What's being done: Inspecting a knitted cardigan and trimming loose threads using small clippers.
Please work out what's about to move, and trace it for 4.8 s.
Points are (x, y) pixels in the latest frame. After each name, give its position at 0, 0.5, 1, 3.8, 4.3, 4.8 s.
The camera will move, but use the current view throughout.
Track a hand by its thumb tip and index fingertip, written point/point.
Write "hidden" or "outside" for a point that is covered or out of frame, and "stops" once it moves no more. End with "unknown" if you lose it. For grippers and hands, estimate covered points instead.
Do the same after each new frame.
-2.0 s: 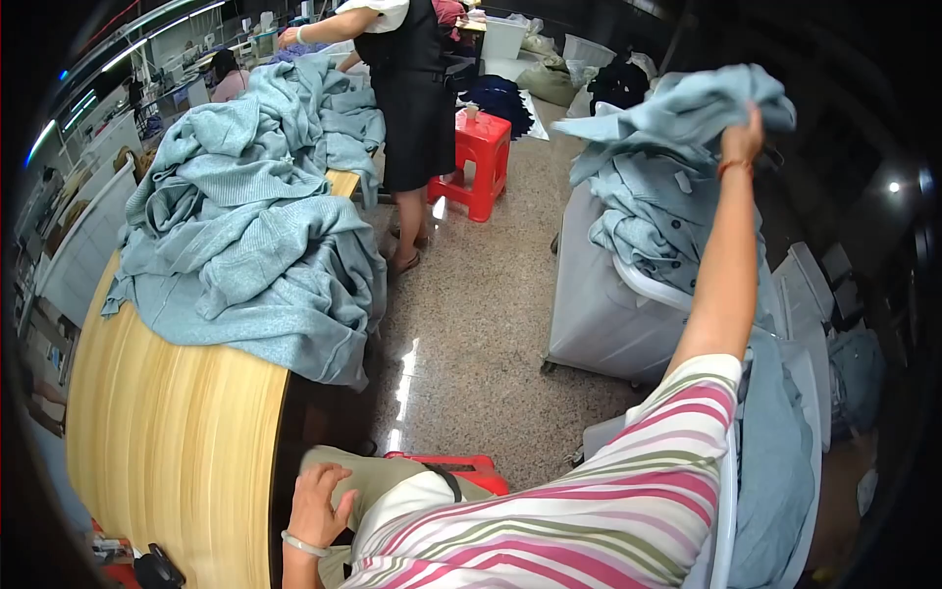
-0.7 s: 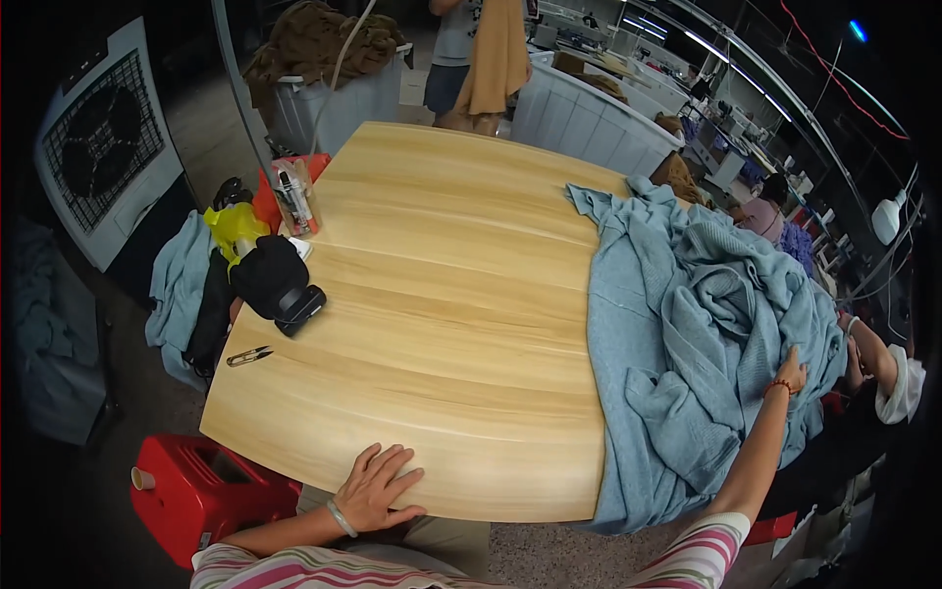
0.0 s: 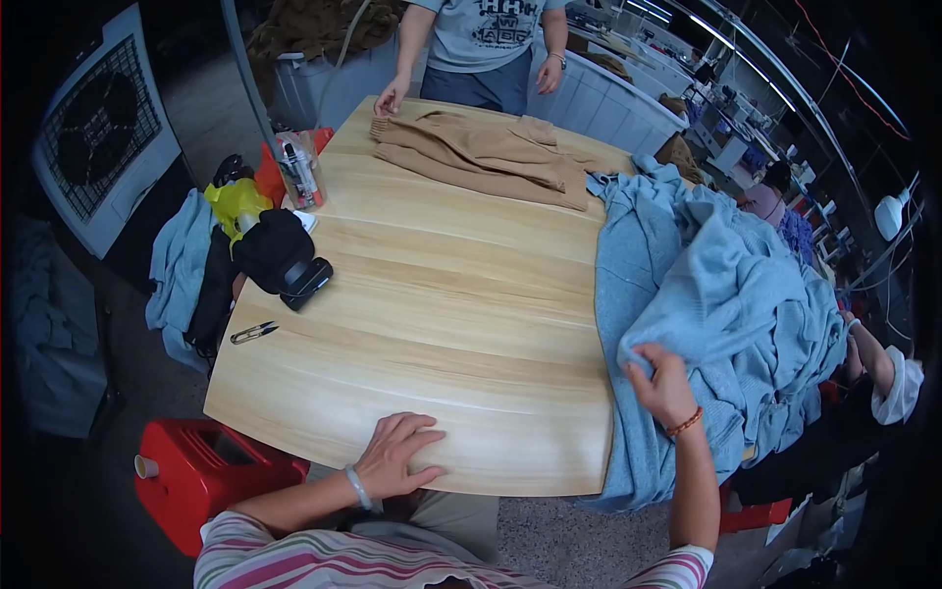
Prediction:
left hand: (440, 470)/(442, 435) (515, 357)/(515, 361) (503, 351)/(502, 360) (497, 358)/(502, 365) stops
right hand: (631, 365)/(635, 353) (522, 319)/(517, 319) (490, 293)/(481, 292) (476, 304)/(468, 301) stops

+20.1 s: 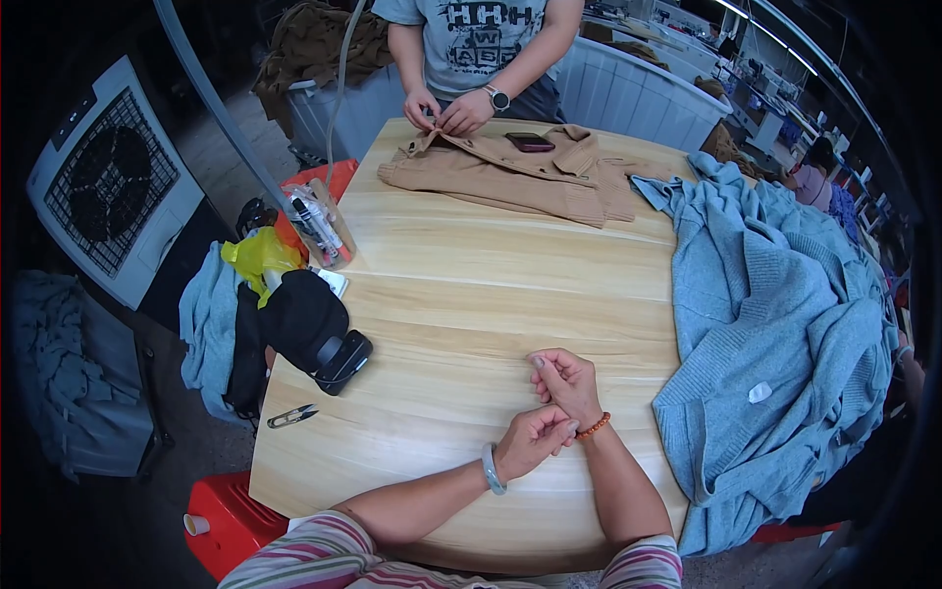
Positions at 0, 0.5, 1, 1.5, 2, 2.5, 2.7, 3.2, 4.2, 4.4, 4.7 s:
light blue knitted cardigan: (783, 358) (783, 358) (783, 358) (783, 358) (783, 358) (783, 358) (790, 380) (734, 406) (731, 397) (730, 379) (668, 431)

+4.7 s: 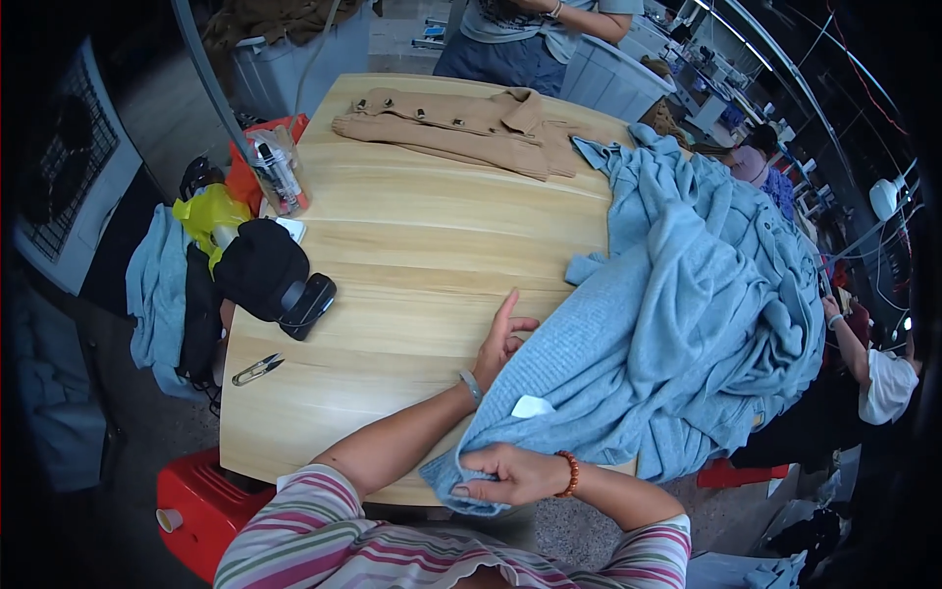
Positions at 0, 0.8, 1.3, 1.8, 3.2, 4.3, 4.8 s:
light blue knitted cardigan: (618, 353) (602, 350) (560, 325) (562, 355) (556, 366) (493, 333) (453, 335)
left hand: (533, 344)/(508, 290) (529, 358)/(541, 335) (349, 320)/(393, 301) (453, 441)/(457, 395) (386, 416)/(386, 386) (308, 448)/(331, 409) (340, 465)/(343, 439)
right hand: (459, 490)/(472, 484) (433, 496)/(441, 494) (718, 381)/(750, 362) (679, 373)/(723, 350) (687, 385)/(708, 361) (797, 292)/(801, 272) (510, 279)/(516, 245)

